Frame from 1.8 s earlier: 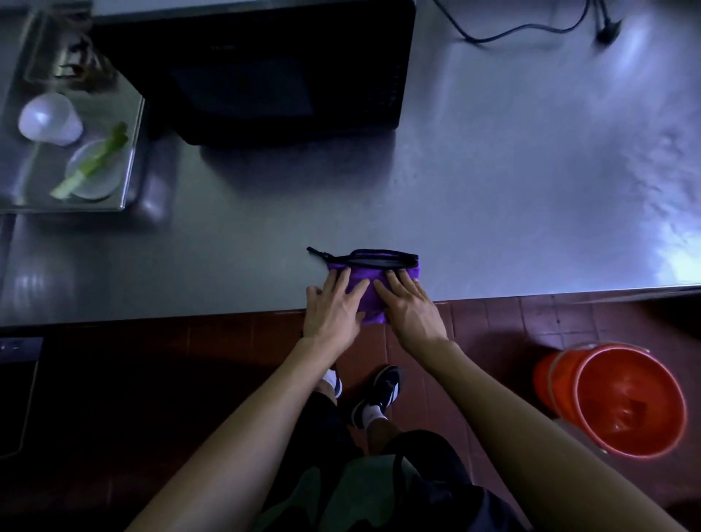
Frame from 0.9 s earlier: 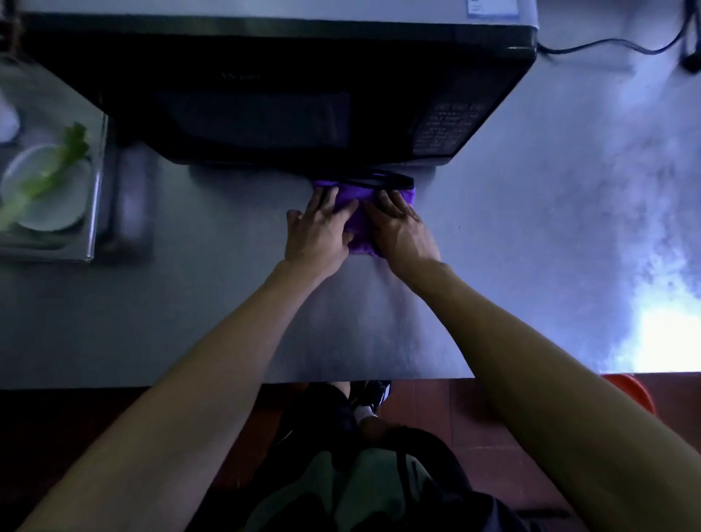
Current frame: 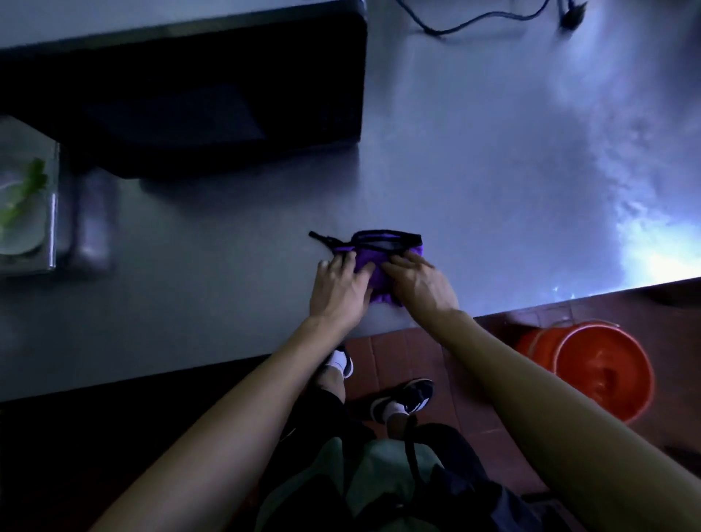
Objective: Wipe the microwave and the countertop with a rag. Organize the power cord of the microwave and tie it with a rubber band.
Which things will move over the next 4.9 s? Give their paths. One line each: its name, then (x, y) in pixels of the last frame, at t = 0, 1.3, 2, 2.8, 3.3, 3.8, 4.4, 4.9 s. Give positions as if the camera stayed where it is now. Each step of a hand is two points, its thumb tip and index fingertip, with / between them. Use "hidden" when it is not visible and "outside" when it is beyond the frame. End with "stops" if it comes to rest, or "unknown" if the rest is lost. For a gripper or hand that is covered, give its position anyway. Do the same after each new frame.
purple rag with black trim: (378, 261) (642, 272) outside outside outside outside outside hidden
left hand: (370, 289)/(368, 262) (662, 285)/(671, 259) outside outside outside (539, 148)/(524, 140) (504, 84)/(490, 75) (478, 24)/(468, 13)
right hand: (395, 280)/(387, 271) outside/(699, 286) outside outside outside (618, 139)/(598, 127) (561, 79)/(545, 65) (519, 19)/(503, 6)

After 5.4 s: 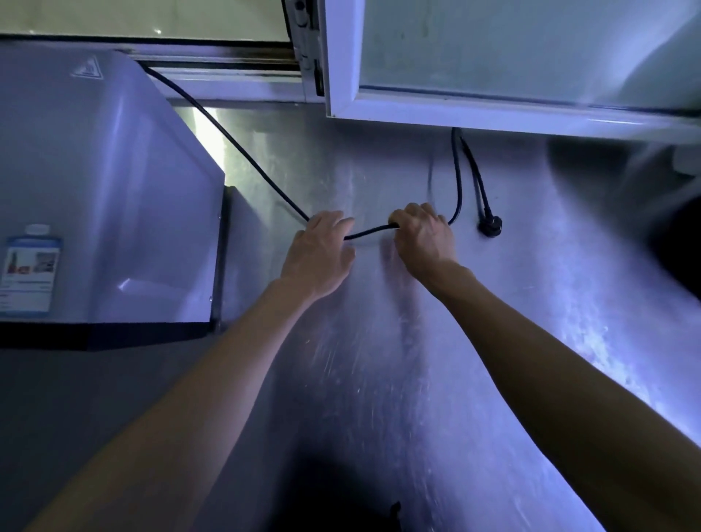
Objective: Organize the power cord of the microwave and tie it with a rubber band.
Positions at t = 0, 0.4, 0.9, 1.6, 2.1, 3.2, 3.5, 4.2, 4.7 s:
black microwave power cord: (372, 230) (353, 231) (346, 219) (252, 165) (194, 35) outside outside (347, 153) (343, 183)
left hand: (350, 242)/(348, 216) (317, 270)/(314, 231) (296, 276)/(298, 276) (164, 234)/(192, 224) (85, 200)/(90, 149) (257, 135)/(257, 73) (230, 81)/(237, 68) (235, 111)/(225, 119) (241, 157)/(234, 151)
right hand: (411, 227)/(399, 224) (397, 233)/(390, 237) (409, 252)/(396, 239) (279, 236)/(281, 228) (28, 52)/(46, 55) unknown

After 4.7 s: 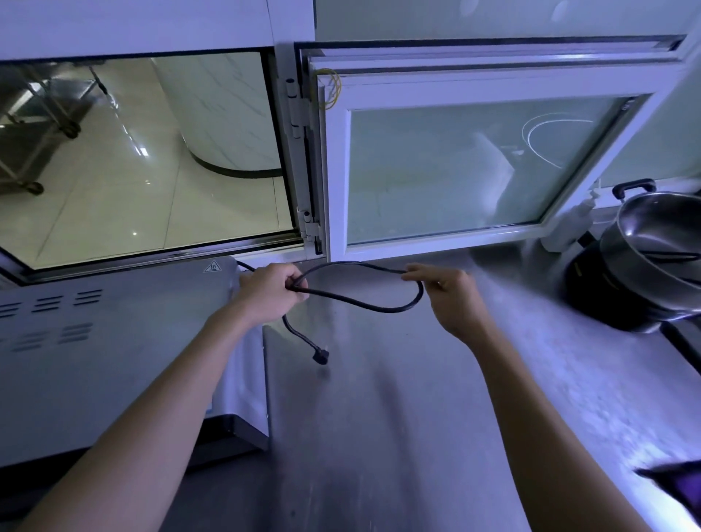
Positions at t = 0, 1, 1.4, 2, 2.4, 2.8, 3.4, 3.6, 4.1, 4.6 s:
black microwave power cord: (356, 301) (355, 343) (343, 339) (348, 308) (348, 289) (339, 265) (333, 265) (335, 270) (324, 256) (320, 253)
left hand: (306, 294)/(302, 292) (324, 311)/(338, 312) (324, 313)/(336, 316) (327, 314)/(330, 314) (322, 308)/(321, 306) (321, 287)/(324, 289) (312, 279)/(319, 276) (313, 282)/(323, 269) (306, 273)/(319, 287) (299, 276)/(310, 278)
right hand: (432, 284)/(406, 277) (364, 328)/(363, 274) (357, 368)/(350, 291) (370, 311)/(371, 309) (379, 297)/(383, 305) (369, 280)/(363, 280) (366, 294)/(363, 275) (368, 297)/(364, 290) (350, 277)/(344, 295) (349, 272)/(338, 282)

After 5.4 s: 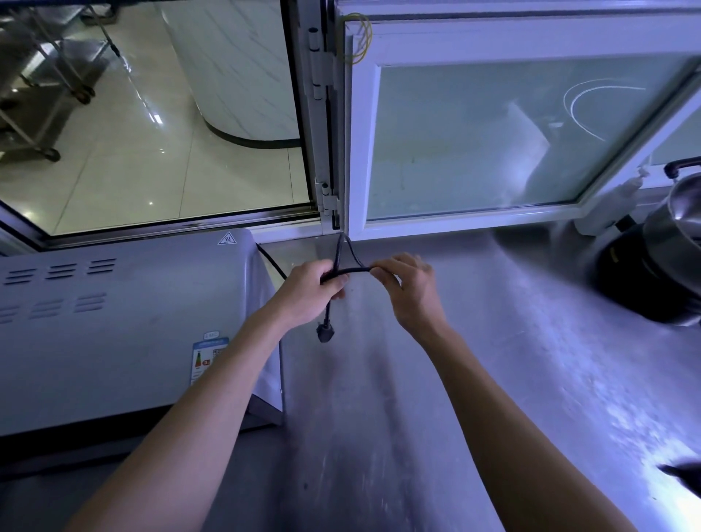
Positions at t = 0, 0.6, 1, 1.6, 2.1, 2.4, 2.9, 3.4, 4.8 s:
black microwave power cord: (348, 270) (363, 300) (372, 314) (412, 318) (466, 333) (470, 329) (465, 317) (413, 320) (364, 246)
left hand: (342, 276)/(340, 287) (339, 298)/(350, 300) (340, 312)/(350, 307) (362, 321)/(375, 322) (412, 346)/(406, 357) (391, 348)/(381, 356) (375, 325)/(376, 334) (386, 320)/(384, 325) (368, 280)/(364, 277)
right hand: (378, 271)/(374, 271) (405, 284)/(416, 274) (412, 280)/(419, 263) (480, 251)/(490, 229) (566, 269)/(557, 256) (575, 304)/(569, 296) (556, 299)/(554, 286) (431, 331)/(426, 304) (390, 232)/(381, 246)

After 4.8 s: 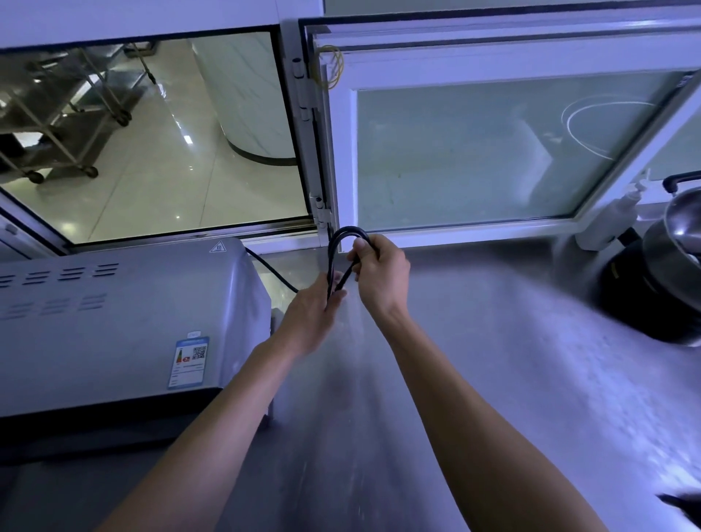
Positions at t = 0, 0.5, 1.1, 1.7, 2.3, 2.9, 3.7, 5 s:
black microwave power cord: (340, 255) (327, 252) (313, 212) (290, 135) (285, 130) (317, 215) (335, 247) (341, 265)
yellow rubber band: (332, 67) (332, 67) (332, 67) (337, 69) (331, 71) (384, 201) (393, 244) (340, 250)
left hand: (343, 287)/(342, 285) (322, 283)/(328, 300) (307, 239)/(312, 260) (288, 164)/(294, 188) (284, 159)/(291, 182) (312, 241)/(315, 258) (327, 266)/(327, 285) (328, 280)/(330, 298)
right hand: (364, 241)/(354, 255) (345, 233)/(342, 248) (346, 191)/(341, 187) (334, 65)/(333, 58) (334, 51)/(329, 63) (383, 204)/(382, 209) (405, 241)/(404, 247) (331, 264)/(341, 245)

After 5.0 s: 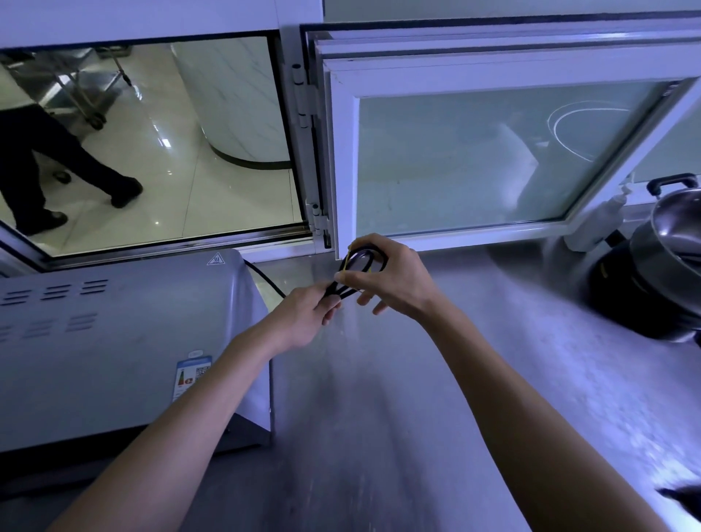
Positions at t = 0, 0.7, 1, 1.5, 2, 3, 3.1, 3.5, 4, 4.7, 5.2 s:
black microwave power cord: (348, 276) (341, 272) (336, 272) (333, 274) (330, 262) (309, 257) (310, 259) (320, 268) (340, 281) (357, 306) (352, 309)
yellow rubber band: (346, 261) (335, 267) (330, 268) (326, 286) (318, 282) (329, 292) (329, 290) (338, 290) (348, 300) (361, 306) (351, 309)
left hand: (334, 292)/(337, 310) (322, 289)/(326, 304) (323, 288)/(326, 304) (323, 290)/(321, 309) (322, 278)/(321, 295) (307, 274)/(311, 289) (307, 276)/(311, 292) (313, 285)/(318, 299) (322, 294)/(322, 308) (333, 303)/(339, 307) (336, 306)/(333, 310)
right hand: (340, 276)/(349, 255) (328, 274)/(338, 264) (325, 281)/(333, 273) (326, 292)/(332, 285) (327, 281)/(326, 280) (356, 289)/(337, 323) (367, 284)/(337, 298) (378, 283)/(357, 279) (377, 259)/(354, 272) (368, 296)/(365, 301) (364, 299)/(361, 304)

